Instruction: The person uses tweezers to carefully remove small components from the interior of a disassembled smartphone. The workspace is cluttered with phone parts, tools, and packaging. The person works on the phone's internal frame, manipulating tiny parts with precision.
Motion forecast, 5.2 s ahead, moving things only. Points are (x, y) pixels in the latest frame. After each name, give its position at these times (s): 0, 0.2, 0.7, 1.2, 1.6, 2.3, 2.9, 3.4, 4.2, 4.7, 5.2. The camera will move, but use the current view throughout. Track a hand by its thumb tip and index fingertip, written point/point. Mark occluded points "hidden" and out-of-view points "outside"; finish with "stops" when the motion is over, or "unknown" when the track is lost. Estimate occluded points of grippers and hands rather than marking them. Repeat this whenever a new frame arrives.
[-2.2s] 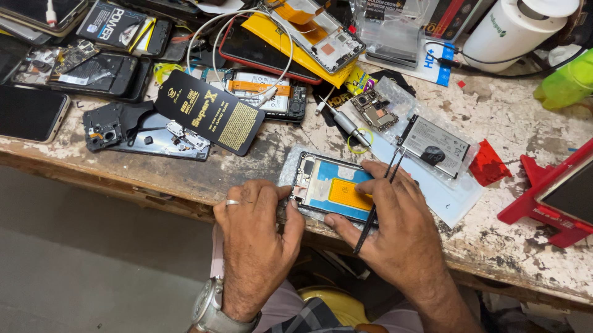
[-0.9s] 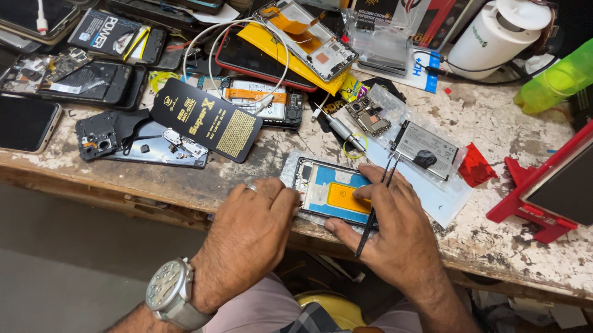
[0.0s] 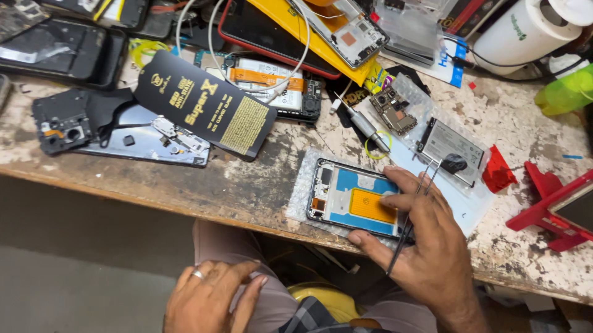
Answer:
black tweezers: (410, 220) (412, 221) (452, 266) (440, 275) (394, 267) (425, 266) (440, 266) (460, 272) outside (537, 324) (526, 309)
phone frame with blue and orange interior: (361, 200) (362, 200) (368, 200) (371, 199) (368, 198) (370, 200) (373, 205) (380, 209) (332, 216) (383, 204) (377, 206)
left hand: (259, 281)/(250, 264) (288, 258)/(277, 224) (327, 236)/(327, 154) (327, 232)/(326, 160) (326, 230)/(327, 160) (329, 231)/(326, 160) (329, 232)/(329, 163) (335, 237)/(339, 165) (296, 238)/(299, 166) (340, 229)/(339, 159) (334, 232)/(331, 163)
right hand: (353, 238)/(390, 205) (352, 238)/(388, 202) (454, 273)/(425, 223) (420, 283)/(397, 245) (376, 282)/(370, 253) (428, 287)/(395, 249) (413, 260)/(424, 243) (430, 259)/(435, 250) (548, 326)/(551, 306) (488, 282)/(505, 274) (502, 274)/(508, 246)

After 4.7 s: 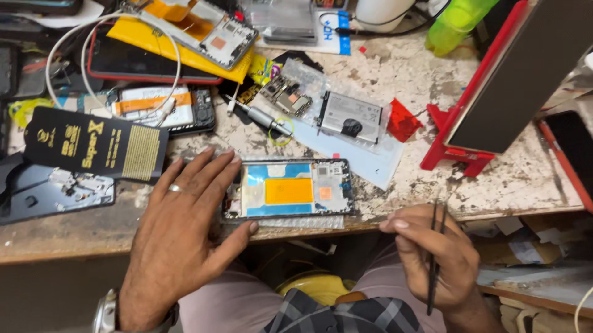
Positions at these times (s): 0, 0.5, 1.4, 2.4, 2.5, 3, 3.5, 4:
black tweezers: (435, 257) (431, 246) (424, 198) (437, 197) (430, 200) (361, 237) (338, 253) (326, 248)
phone frame with blue and orange interior: (287, 190) (285, 193) (282, 198) (274, 191) (273, 189) (274, 185) stops
left hand: (252, 225)/(234, 160) (250, 229)/(231, 166) (247, 237)/(228, 169) (241, 227)/(224, 163) (243, 228)/(225, 163) (255, 228)/(228, 163) (263, 226)/(241, 163) (264, 227)/(243, 163)
right hand: (395, 232)/(402, 221) (409, 221)/(407, 195) (406, 203)/(414, 169) (453, 213)/(399, 217) (427, 217)/(397, 209) (325, 235)/(331, 217) (310, 241)/(314, 227) (300, 239)/(304, 227)

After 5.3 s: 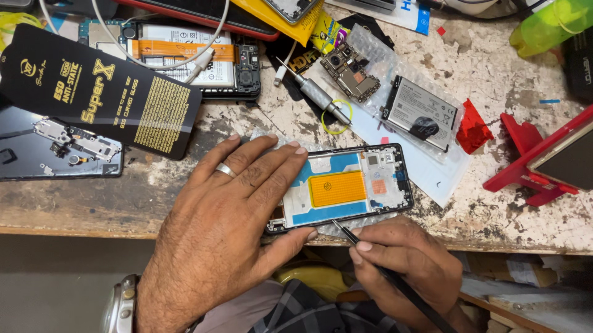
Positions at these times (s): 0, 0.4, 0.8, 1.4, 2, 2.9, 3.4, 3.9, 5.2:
black tweezers: (393, 279) (397, 281) (398, 282) (397, 282) (394, 282) (392, 281) (426, 268) (441, 272) (459, 264)
phone frame with blue and orange interior: (336, 188) (335, 188) (336, 188) (336, 189) (336, 189) (335, 189) (342, 194) (361, 188) (372, 189)
right hand: (352, 253)/(367, 243) (353, 254)/(366, 246) (354, 252)/(368, 248) (350, 253)/(363, 246) (350, 255)/(362, 246) (346, 253)/(359, 247) (386, 242)/(403, 229) (407, 238)/(409, 223) (419, 234)/(420, 212)

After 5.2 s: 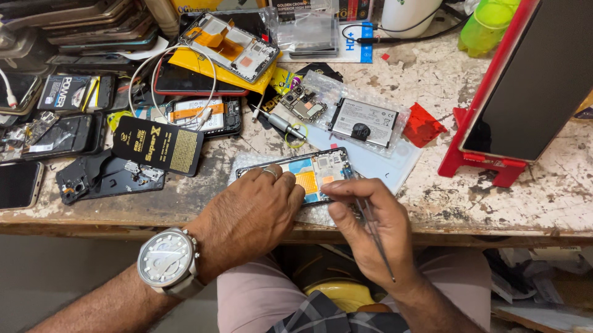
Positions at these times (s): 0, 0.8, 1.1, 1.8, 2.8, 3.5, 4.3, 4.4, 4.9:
black tweezers: (374, 231) (374, 228) (373, 228) (370, 228) (368, 227) (371, 228) (368, 227) (368, 226) (316, 229)
phone frame with blue and orange interior: (296, 179) (295, 180) (293, 180) (290, 181) (288, 182) (291, 183) (285, 183) stops
left hand: (286, 210)/(281, 201) (278, 214)/(274, 203) (275, 215)/(270, 206) (265, 222)/(257, 211) (276, 219)/(273, 206) (282, 216)/(279, 206) (272, 227)/(260, 213) stops
right hand: (333, 208)/(335, 192) (337, 204)/(337, 189) (336, 203)/(338, 188) (334, 203)/(335, 188) (332, 206)/(335, 189) (330, 209)/(336, 190) (333, 206)/(336, 189) (333, 206)/(336, 189) (294, 217)/(296, 202)

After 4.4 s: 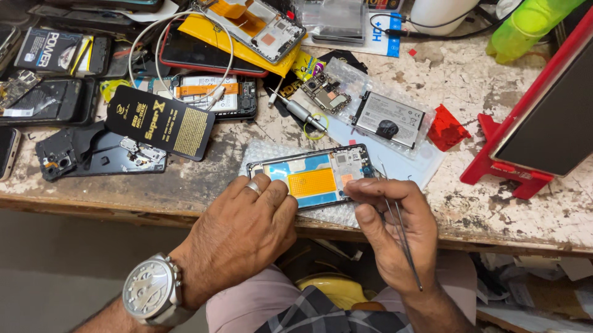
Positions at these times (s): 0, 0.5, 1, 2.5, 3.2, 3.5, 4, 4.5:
black tweezers: (399, 233) (343, 231) (342, 232) (336, 235) (336, 242) (344, 242) (337, 249) (374, 275)
left hand: (291, 227)/(279, 210) (288, 226)/(277, 209) (285, 226)/(274, 210) (285, 224)/(276, 163) (278, 216)/(262, 154) (277, 214)/(260, 152) (280, 214)/(263, 152) (281, 223)/(271, 170)
right hand: (362, 208)/(366, 190) (316, 216)/(324, 201) (314, 214)/(322, 199) (308, 215)/(317, 212) (308, 217)/(316, 218) (315, 218)/(327, 222) (306, 232)/(321, 238) (333, 265)/(359, 274)

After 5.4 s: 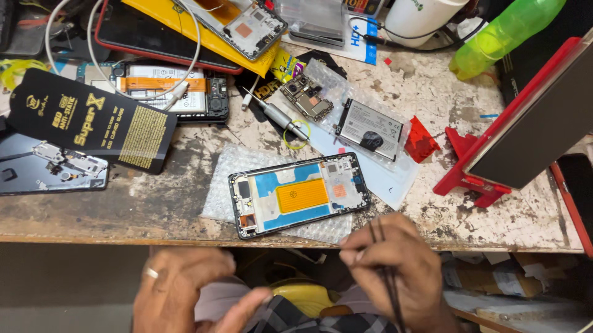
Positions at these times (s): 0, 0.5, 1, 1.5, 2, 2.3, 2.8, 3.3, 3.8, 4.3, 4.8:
black tweezers: (387, 276) (417, 255) (397, 258) (386, 246) (378, 243) (380, 245) (382, 247) (385, 246) (384, 251) (393, 256) (385, 258)
left hand: (264, 296)/(225, 269) (282, 228)/(265, 157) (281, 224)/(267, 156) (279, 225)/(266, 159) (275, 223)/(264, 157) (276, 225)/(265, 159) (277, 225)/(263, 161) (275, 225)/(262, 159) (275, 225)/(262, 158) (274, 227)/(259, 160) (275, 226)/(257, 156)
right hand: (343, 256)/(359, 257) (380, 236)/(388, 215) (354, 243)/(356, 230) (351, 240)/(351, 225) (349, 239)/(353, 223) (350, 239)/(353, 224) (352, 241)/(352, 226) (352, 241)/(353, 225) (350, 241)/(348, 228) (351, 238)/(353, 229) (346, 238)/(346, 231)

